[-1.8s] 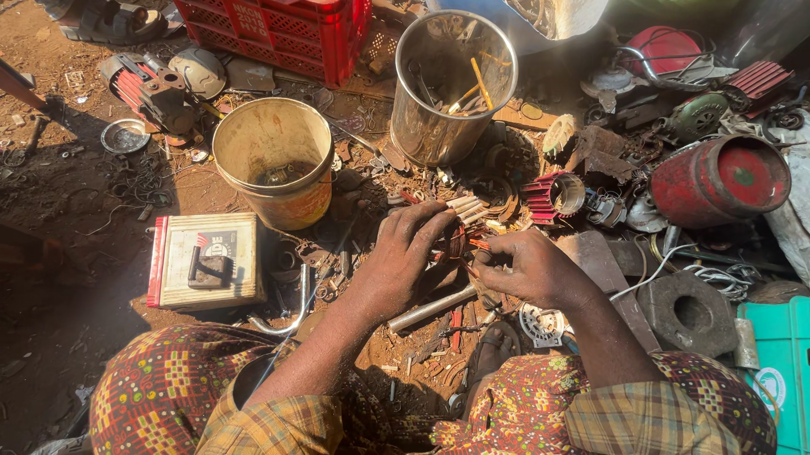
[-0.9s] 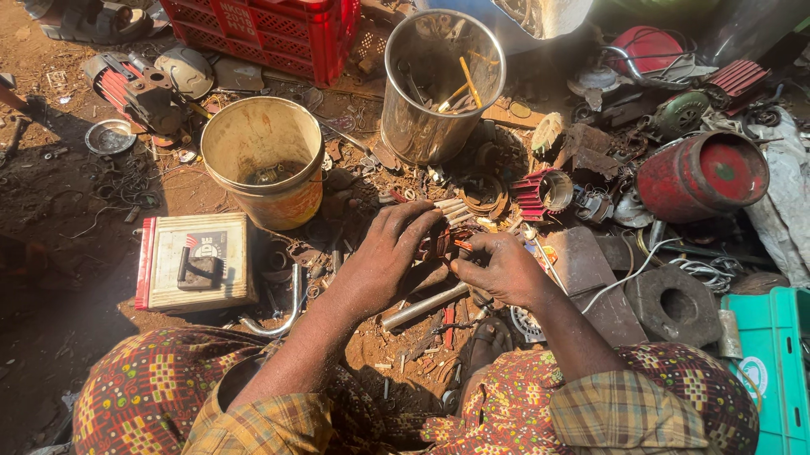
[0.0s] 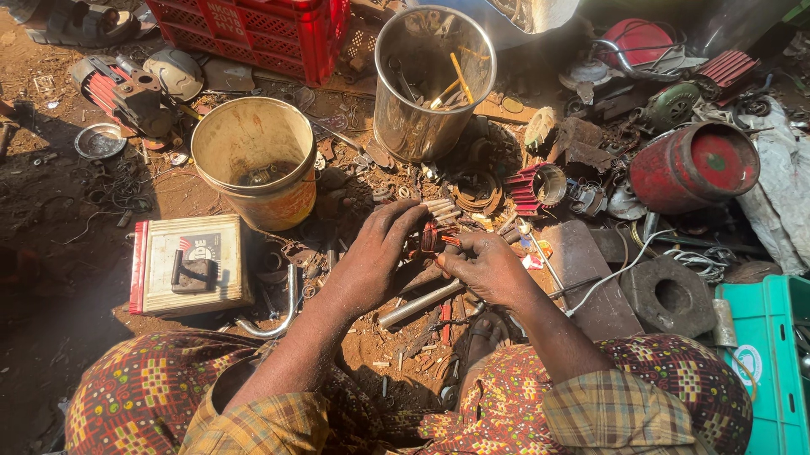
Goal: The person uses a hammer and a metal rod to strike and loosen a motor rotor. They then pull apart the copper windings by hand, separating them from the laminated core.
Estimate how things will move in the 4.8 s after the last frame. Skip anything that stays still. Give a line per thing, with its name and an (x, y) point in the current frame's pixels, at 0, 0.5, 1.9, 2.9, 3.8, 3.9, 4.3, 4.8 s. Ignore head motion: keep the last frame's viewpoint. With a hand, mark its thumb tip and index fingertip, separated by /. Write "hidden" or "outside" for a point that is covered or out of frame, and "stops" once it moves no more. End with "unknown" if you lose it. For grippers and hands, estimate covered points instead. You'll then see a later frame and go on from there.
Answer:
copper winding bundle: (437, 230) (423, 214) (423, 205) (431, 204) (427, 207) (430, 206) stops
left hand: (421, 264)/(422, 206) (427, 252)/(400, 194) (417, 228)/(394, 187) (440, 240)/(394, 183) (436, 243)/(391, 183) (437, 247)/(394, 183) (437, 251)/(399, 185) (438, 252)/(400, 188)
right hand: (441, 261)/(446, 262) (441, 248)/(441, 249) (481, 217)/(479, 198) (466, 226)/(474, 216) (489, 214)/(487, 198) (485, 215)/(483, 199) (470, 229)/(475, 215) (470, 241)/(474, 224)

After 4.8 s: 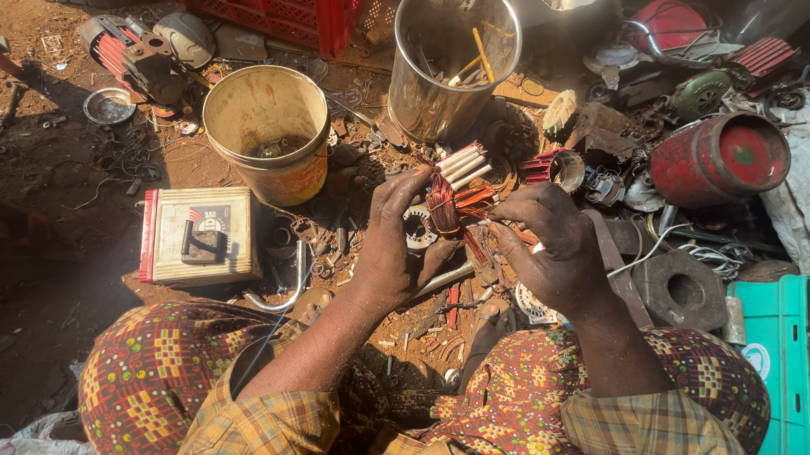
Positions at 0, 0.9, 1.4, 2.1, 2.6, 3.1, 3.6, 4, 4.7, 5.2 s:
copper winding bundle: (457, 196) (457, 194) (445, 182) (454, 193) stops
left hand: (456, 243)/(421, 173) (454, 243)/(415, 165) (442, 213)/(402, 158) (457, 228)/(414, 162) (443, 212)/(419, 168) (458, 226)/(420, 167) (459, 229)/(423, 168) (458, 228)/(420, 160) stops
right hand: (492, 233)/(499, 215) (477, 238)/(468, 222) (497, 217)/(508, 189) (477, 226)/(474, 208) (498, 210)/(508, 185) (465, 222)/(473, 212) (488, 208)/(483, 197) (508, 212)/(499, 197) (477, 229)/(479, 205) (473, 231)/(477, 209)

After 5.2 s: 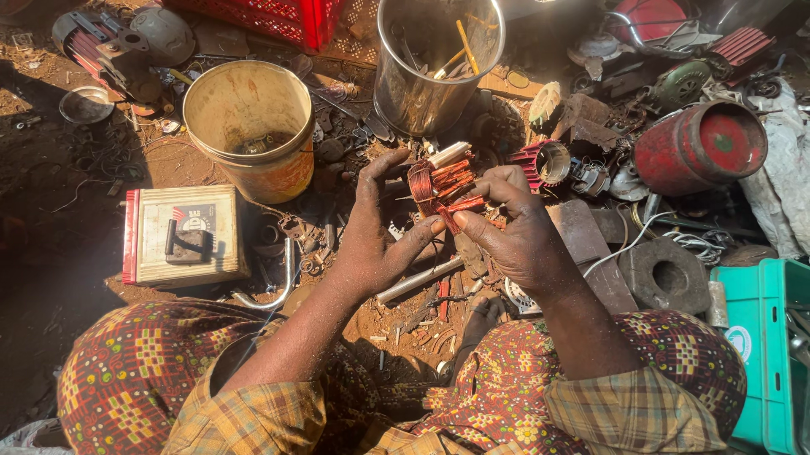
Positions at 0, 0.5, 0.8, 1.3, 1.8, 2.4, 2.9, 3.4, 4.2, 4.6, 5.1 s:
copper winding bundle: (443, 185) (448, 191) (447, 193) (447, 195) (431, 175) (425, 168) (428, 173) (427, 185) (422, 191) (426, 196) (417, 175)
left hand: (441, 223)/(402, 151) (444, 229)/(407, 157) (442, 225)/(405, 158) (448, 218)/(401, 163) (433, 200)/(382, 153) (421, 194)/(376, 145) (441, 224)/(383, 160) (421, 216)/(415, 198) (417, 205)/(406, 197) (413, 203)/(410, 200) (429, 216)/(383, 145)
right hand: (458, 223)/(462, 201) (454, 223)/(448, 198) (457, 225)/(448, 207) (456, 221)/(458, 210) (470, 206)/(473, 182) (485, 189)/(484, 173) (499, 195)/(495, 188) (478, 213)/(479, 201) (480, 228)/(470, 215) (476, 225)/(454, 209) (469, 219)/(487, 162)

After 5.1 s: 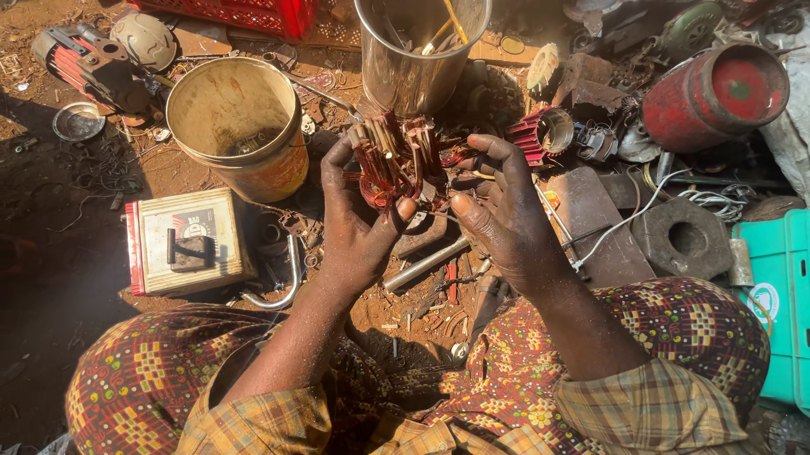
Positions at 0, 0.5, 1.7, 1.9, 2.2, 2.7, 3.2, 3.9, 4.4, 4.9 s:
copper winding bundle: (399, 162) (420, 175) (440, 210) (437, 208) (436, 201) (429, 190) (423, 177) (403, 141) (395, 139) (401, 142)
left hand: (414, 203)/(361, 133) (440, 215)/(393, 142) (440, 246)/(413, 152) (437, 245)/(413, 153) (435, 233)/(406, 149) (435, 227)/(393, 139) (427, 211)/(384, 142) (419, 188)/(355, 115) (413, 178)/(343, 125) (418, 189)/(347, 126)
right hand: (458, 202)/(473, 140) (447, 211)/(466, 147) (460, 248)/(435, 212) (459, 246)/(436, 213) (469, 197)/(453, 183) (475, 219)/(471, 196) (456, 220)/(464, 205) (456, 195)/(452, 172) (438, 201)/(445, 195) (442, 197)/(448, 191)

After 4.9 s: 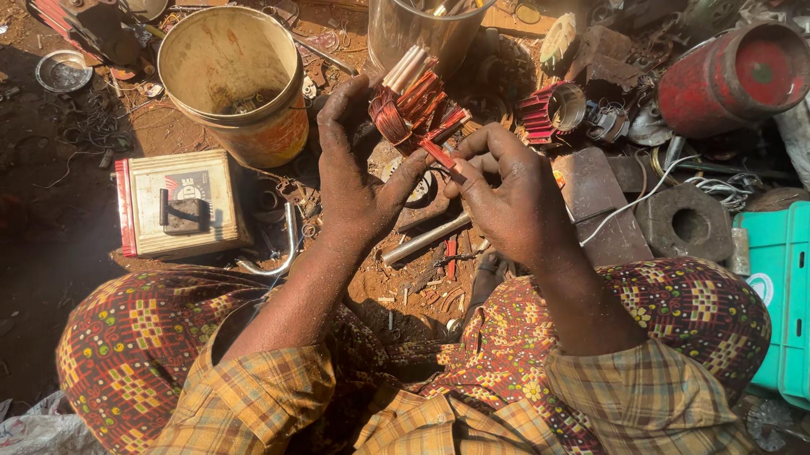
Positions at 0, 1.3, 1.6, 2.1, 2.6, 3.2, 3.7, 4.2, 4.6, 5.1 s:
copper winding bundle: (415, 104) (422, 121) (438, 137) (400, 107) (405, 100) (422, 118) (424, 121) (425, 116) (402, 110) (392, 116)
left hand: (431, 156)/(358, 82) (431, 165)/(365, 79) (427, 163)/(389, 92) (396, 131)/(347, 83) (410, 139)/(355, 81) (430, 156)/(375, 89) (429, 164)/(373, 85) (433, 170)/(368, 96) (403, 142)/(349, 84) (341, 114)/(371, 103)
right hand: (456, 166)/(463, 160) (519, 128)/(504, 135) (493, 156)/(488, 131) (454, 193)/(462, 183) (453, 189)/(462, 181) (447, 208)/(446, 192) (470, 171)/(456, 173) (472, 178)/(484, 157) (449, 199)/(453, 186) (424, 211)/(425, 199)

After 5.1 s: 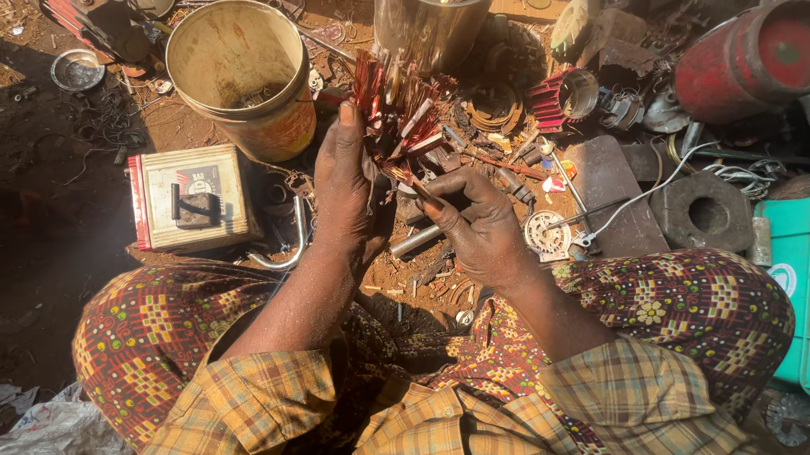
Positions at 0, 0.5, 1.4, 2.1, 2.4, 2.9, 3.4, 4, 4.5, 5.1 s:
copper winding bundle: (396, 111) (404, 106) (419, 122) (427, 114) (396, 103) (401, 101) (432, 123) (429, 130) (430, 128) (435, 174)
left hand: (345, 110)/(375, 98) (371, 118)/(364, 96) (408, 136)/(372, 89) (424, 149)/(382, 82) (370, 118)/(355, 81) (346, 111)/(359, 85) (414, 150)/(399, 96) (416, 151)/(394, 94) (413, 149)/(398, 100) (398, 165)/(428, 123)
right hand: (430, 207)/(430, 194) (456, 185)/(453, 162) (449, 188)/(449, 169) (485, 160)/(485, 149) (442, 186)/(447, 188) (450, 201)/(443, 182) (486, 153)/(480, 129) (473, 175)/(481, 161) (472, 164)/(481, 153) (493, 153)/(490, 133)

